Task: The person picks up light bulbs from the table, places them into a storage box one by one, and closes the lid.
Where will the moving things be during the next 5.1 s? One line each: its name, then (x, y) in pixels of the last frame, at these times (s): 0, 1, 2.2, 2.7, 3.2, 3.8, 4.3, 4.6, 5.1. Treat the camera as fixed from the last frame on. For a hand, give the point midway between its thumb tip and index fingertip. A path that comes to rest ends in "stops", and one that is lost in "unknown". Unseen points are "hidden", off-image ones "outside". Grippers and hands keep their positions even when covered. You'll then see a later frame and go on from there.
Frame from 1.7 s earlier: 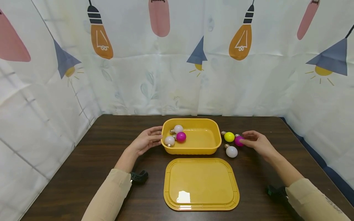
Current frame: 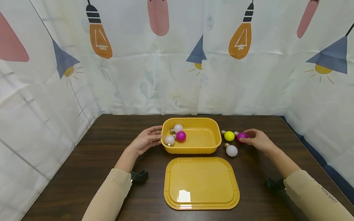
magenta light bulb: (242, 137) (244, 136) (241, 129) (233, 126) (227, 125) (222, 126) (216, 126) (213, 125) (206, 125)
right hand: (238, 136) (240, 135) (237, 127) (229, 126) (222, 125) (217, 126) (211, 126) (208, 125) (200, 125)

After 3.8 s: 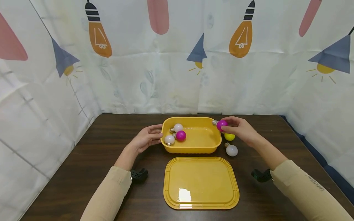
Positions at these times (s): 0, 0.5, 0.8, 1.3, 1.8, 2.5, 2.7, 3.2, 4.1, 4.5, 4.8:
magenta light bulb: (222, 125) (216, 125) (213, 125) (206, 124) (203, 125) (200, 125) (198, 125) (195, 126) (193, 129) stops
right hand: (217, 126) (211, 126) (208, 125) (200, 124) (197, 124) (194, 125) (193, 125) (189, 126) (187, 128) stops

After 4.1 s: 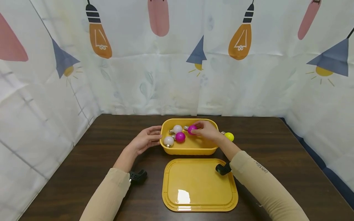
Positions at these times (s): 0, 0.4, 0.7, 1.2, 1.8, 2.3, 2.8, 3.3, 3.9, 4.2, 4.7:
right hand: (187, 129) (186, 131) (185, 132) (185, 133) (186, 132) (191, 130) (199, 128) (217, 126) (227, 132) (226, 135) (225, 135)

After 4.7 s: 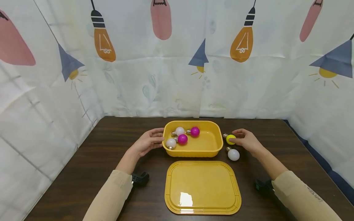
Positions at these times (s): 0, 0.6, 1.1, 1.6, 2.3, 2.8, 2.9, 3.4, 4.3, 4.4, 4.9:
yellow light bulb: (231, 139) (230, 139) (231, 139) (232, 139) (232, 136) (232, 135) (233, 134) (232, 131) (226, 127) (225, 127) (221, 127)
right hand: (227, 137) (226, 138) (226, 139) (226, 138) (227, 135) (228, 133) (228, 133) (228, 129) (222, 125) (221, 125) (217, 126)

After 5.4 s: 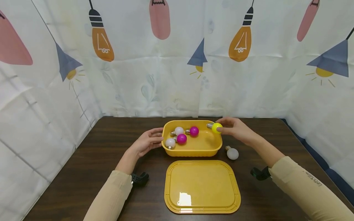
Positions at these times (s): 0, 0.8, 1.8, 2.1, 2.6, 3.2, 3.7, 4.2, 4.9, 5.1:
yellow light bulb: (216, 128) (209, 131) (203, 134) (202, 135) (199, 136) (197, 137) (194, 138) (193, 139) (191, 141) (189, 142)
right hand: (212, 127) (205, 130) (198, 133) (196, 134) (194, 135) (190, 136) (189, 138) (187, 139) (185, 141) (184, 142)

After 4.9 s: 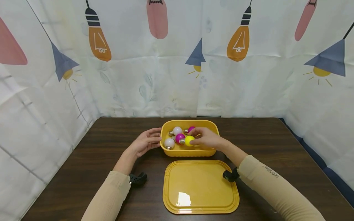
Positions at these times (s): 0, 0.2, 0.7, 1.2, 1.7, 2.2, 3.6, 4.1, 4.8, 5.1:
right hand: (184, 141) (183, 142) (182, 143) (182, 144) (181, 144) (182, 141) (193, 135) (200, 132) (207, 132) (213, 133)

